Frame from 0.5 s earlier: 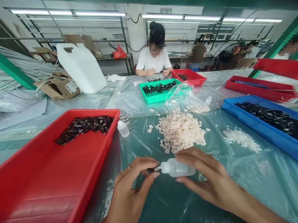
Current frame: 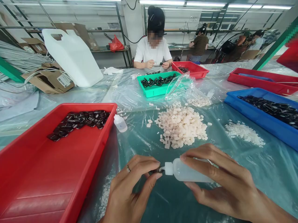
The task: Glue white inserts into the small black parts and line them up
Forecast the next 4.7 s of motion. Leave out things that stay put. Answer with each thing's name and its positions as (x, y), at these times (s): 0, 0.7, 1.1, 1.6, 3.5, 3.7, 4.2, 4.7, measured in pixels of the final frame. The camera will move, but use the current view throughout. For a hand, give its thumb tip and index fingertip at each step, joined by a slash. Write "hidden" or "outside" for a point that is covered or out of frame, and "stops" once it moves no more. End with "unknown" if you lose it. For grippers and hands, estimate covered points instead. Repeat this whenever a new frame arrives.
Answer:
translucent glue squeeze bottle: (188, 170) (192, 173) (193, 175) (196, 178) (197, 159) (194, 162) (196, 176) (197, 182)
small black plastic part: (155, 170) (158, 172) (161, 174) (164, 174) hidden (155, 174) (155, 174) (157, 176)
left hand: (154, 172)/(161, 168) (156, 175)/(163, 170) (156, 175)/(165, 171) (159, 174)/(167, 172) unknown
right hand: (193, 175)/(184, 162) (195, 176)/(185, 164) (197, 179)/(185, 165) (202, 181)/(188, 175) (196, 167)/(194, 150) (195, 171)/(193, 153) (195, 180)/(186, 167) (201, 190)/(190, 172)

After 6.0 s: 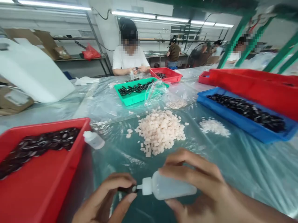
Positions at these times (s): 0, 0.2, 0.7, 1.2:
translucent glue squeeze bottle: (170, 186) (169, 189) (167, 190) (166, 191)
right hand: (169, 199)/(160, 174) (172, 191)/(160, 179) (173, 192)/(156, 184) (169, 194)/(155, 187)

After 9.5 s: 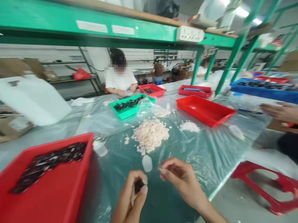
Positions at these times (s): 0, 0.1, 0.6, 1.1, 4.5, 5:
small black plastic part: (139, 185) (139, 184) (145, 185) (146, 186) (179, 140) (194, 108)
small white insert: (161, 169) (155, 173) (144, 179) (143, 181) hidden hidden
right hand: (159, 169)/(159, 172) (156, 174)/(155, 176) (148, 179)/(145, 184) (149, 182)/(141, 180) (183, 139)/(183, 137) (179, 137)/(180, 135)

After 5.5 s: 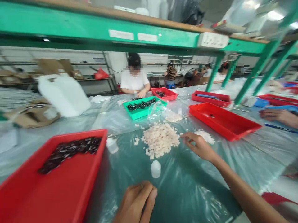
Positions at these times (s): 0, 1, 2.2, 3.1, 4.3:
translucent glue squeeze bottle: (156, 169) (156, 169) (161, 160) (164, 163) (167, 167)
small black plastic part: hidden hidden (143, 164) (147, 168) (150, 169)
right hand: (181, 141)/(180, 138) (156, 178)/(154, 170) (163, 164)/(156, 155) (168, 166)/(160, 158) (172, 176)/(160, 163)

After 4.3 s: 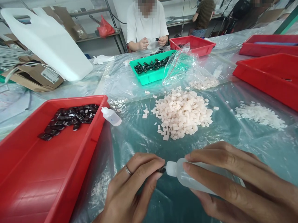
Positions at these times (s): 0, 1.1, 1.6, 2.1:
translucent glue squeeze bottle: (198, 175) (200, 171) (201, 177) (207, 157)
right hand: (208, 194)/(184, 169) (205, 178)/(191, 166) (210, 189)/(188, 176) (203, 162)/(198, 146)

